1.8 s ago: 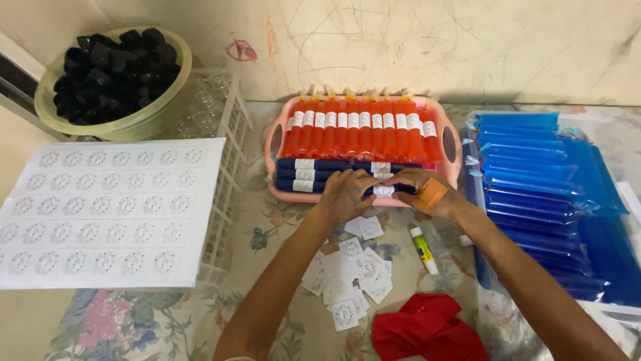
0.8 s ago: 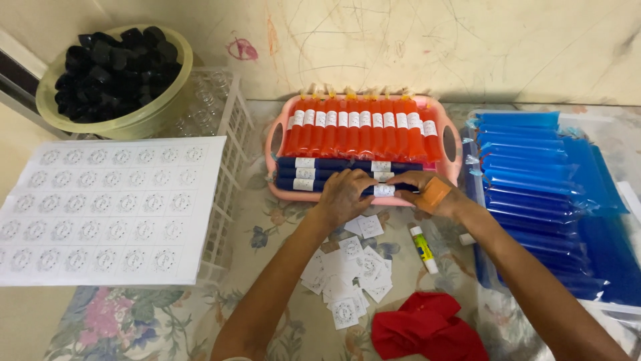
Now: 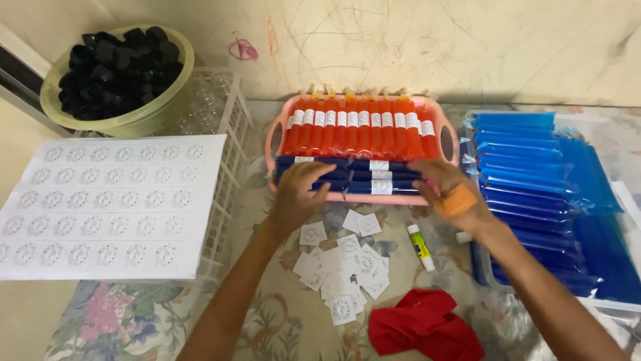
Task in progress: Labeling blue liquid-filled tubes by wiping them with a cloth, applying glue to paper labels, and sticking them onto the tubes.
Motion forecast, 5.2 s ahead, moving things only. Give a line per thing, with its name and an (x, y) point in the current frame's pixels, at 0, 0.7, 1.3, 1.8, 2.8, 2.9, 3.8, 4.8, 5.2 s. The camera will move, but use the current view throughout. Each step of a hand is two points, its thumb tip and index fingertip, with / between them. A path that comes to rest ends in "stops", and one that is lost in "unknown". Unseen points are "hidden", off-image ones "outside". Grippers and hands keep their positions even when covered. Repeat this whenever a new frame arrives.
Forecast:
left hand: (329, 186)/(336, 169) (311, 236)/(311, 222) stops
right hand: (411, 185)/(407, 165) (362, 273)/(353, 257) (545, 244)/(539, 220) (536, 254)/(532, 238) (526, 189)/(518, 172) (521, 189)/(513, 172) (523, 231)/(518, 216) (535, 285)/(532, 280) (537, 285)/(540, 281)

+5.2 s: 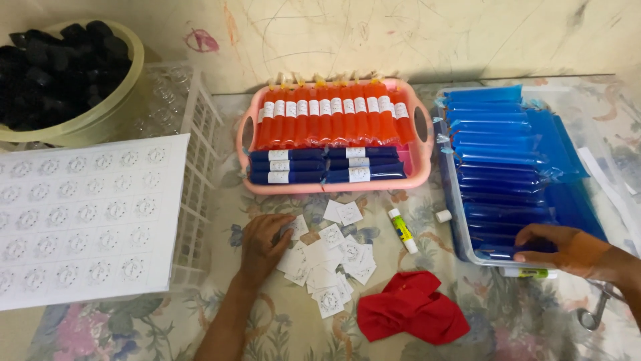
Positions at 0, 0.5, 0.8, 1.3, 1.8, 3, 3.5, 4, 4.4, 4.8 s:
blue liquid-filled tube: (517, 253) (522, 225) (411, 237) (333, 219) (301, 223) (276, 213) (273, 217) (276, 214) stops
pile of cut paper labels: (327, 264) (327, 264) (327, 264) (327, 264) (326, 277) (309, 294) stops
left hand: (290, 230)/(293, 218) (287, 222)/(290, 209) (343, 248)/(351, 229) (321, 210)/(323, 193) (283, 203)/(292, 197) (251, 199)/(262, 183) (251, 202)/(260, 188) (251, 198)/(264, 183) stops
right hand: (515, 254)/(517, 250) (528, 213)/(512, 212) (419, 239)/(396, 218) (374, 217)/(363, 204) (334, 243)/(328, 224) (386, 238)/(387, 216) (385, 266)/(397, 265) (314, 271)/(314, 256) (324, 257)/(318, 250) (338, 247)/(331, 216)

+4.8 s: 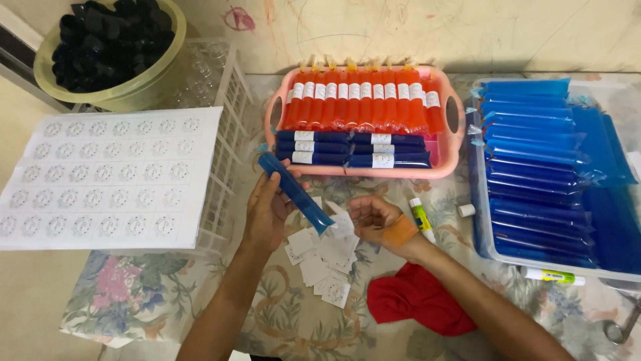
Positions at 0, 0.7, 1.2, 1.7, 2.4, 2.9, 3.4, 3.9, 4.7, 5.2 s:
blue liquid-filled tube: (295, 192) (291, 191) (314, 200) (376, 218) (342, 192) (384, 204) (388, 240) (394, 254) (357, 189) (373, 213)
red cloth: (417, 299) (417, 299) (417, 299) (417, 299) (417, 299) (430, 207) (390, 194) (395, 176) (376, 294) (376, 294)
small square paper label: (342, 224) (344, 224) (359, 211) (406, 187) (399, 227) (399, 227) (399, 227) (399, 227) (399, 227) (392, 227)
left hand: (273, 174)/(285, 160) (269, 176)/(282, 161) (300, 180)/(306, 174) (380, 192)/(378, 186) (335, 168)/(351, 154) (375, 177)/(393, 183) (380, 180)/(401, 179) (382, 187)/(392, 177) (348, 159)/(365, 162) (366, 185)/(372, 182)
right hand: (354, 232)/(351, 202) (353, 224)/(355, 190) (366, 217)/(370, 186) (416, 189)/(425, 165) (396, 258)/(391, 236) (456, 199)/(452, 184) (416, 212)/(389, 189) (406, 183)/(406, 145) (403, 246)/(391, 230) (392, 230)/(396, 216)

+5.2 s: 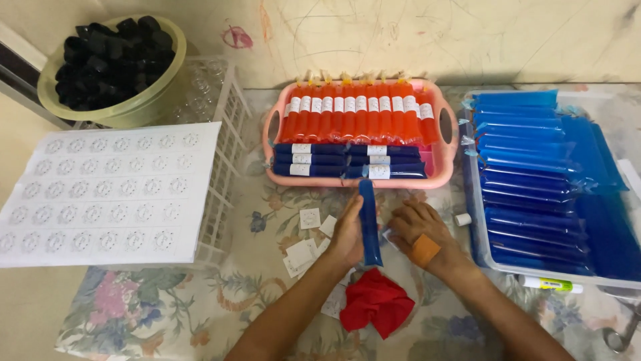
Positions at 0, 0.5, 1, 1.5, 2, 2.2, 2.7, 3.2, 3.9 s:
blue liquid-filled tube: (370, 222) (378, 226) (381, 233) (375, 233) stops
small square paper label: (389, 236) (406, 233) (407, 208) (412, 167) (380, 177) (378, 180) (383, 180) (383, 174) (357, 172)
left hand: (363, 195)/(368, 191) (387, 210)/(377, 190) (390, 219)/(384, 194) (403, 196)/(397, 167) (370, 182)/(374, 167) (368, 183)/(373, 169) (386, 190)/(380, 174) (383, 185)/(393, 173) (344, 171)/(358, 164)
right hand: (389, 239)/(393, 225) (403, 231)/(403, 225) (418, 213)/(417, 193) (411, 180)/(416, 167) (397, 197)/(398, 189) (398, 200)/(397, 192) (402, 193)/(407, 190) (403, 190)/(395, 192) (412, 220)/(413, 199)

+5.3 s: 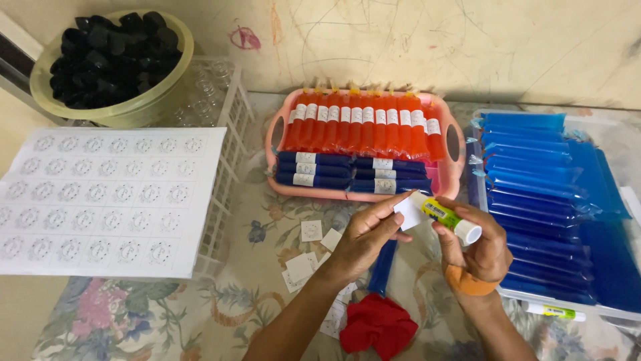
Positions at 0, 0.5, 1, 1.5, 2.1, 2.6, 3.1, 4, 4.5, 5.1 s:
uncapped yellow and white glue stick: (445, 217) (445, 213) (451, 196) (405, 216) (394, 226) (389, 214) (398, 228) (396, 228) (388, 219) (393, 212)
small square paper label: (411, 212) (410, 211) (422, 217) (421, 236) (426, 243) (403, 216) (407, 229) (411, 229) (402, 214) (403, 212)
left hand: (403, 218)/(413, 193) (403, 217)/(413, 191) (409, 229)/(424, 225) (405, 237)/(426, 230) (418, 240)/(429, 234) (387, 219)/(403, 203) (400, 227)/(418, 216) (397, 228)/(417, 216) (383, 218)/(401, 204) (386, 215)/(400, 196)
right hand: (437, 224)/(462, 213) (438, 221)/(463, 207) (463, 208)/(472, 195) (426, 230)/(420, 203) (435, 235)/(408, 240) (407, 237)/(397, 228) (410, 228)/(422, 261) (411, 230)/(418, 261) (418, 224)/(397, 250) (410, 228)/(403, 210)

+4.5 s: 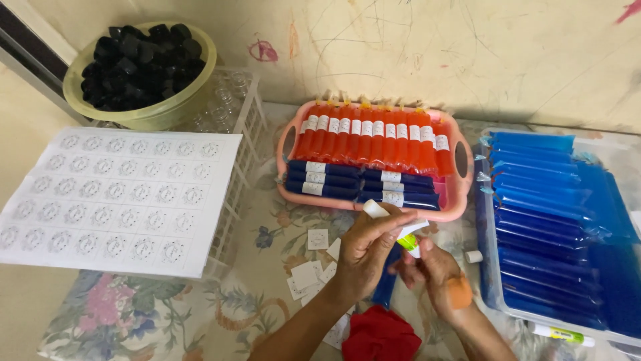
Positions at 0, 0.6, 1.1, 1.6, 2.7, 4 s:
uncapped yellow and white glue stick: (398, 232) (402, 225) (484, 242) (462, 242) (466, 234) (441, 239)
small square paper label: (413, 228) (413, 225) (398, 209) (419, 225) (425, 221) (406, 212)
left hand: (394, 230)/(412, 217) (397, 227)/(410, 210) (389, 214)/(398, 192) (414, 235)/(422, 207) (412, 232)/(418, 204) (398, 218)/(413, 208)
right hand: (427, 238)/(404, 264) (418, 243)/(412, 224) (516, 257)/(513, 236) (451, 251)/(480, 237) (456, 243)/(486, 233) (433, 246)/(457, 234)

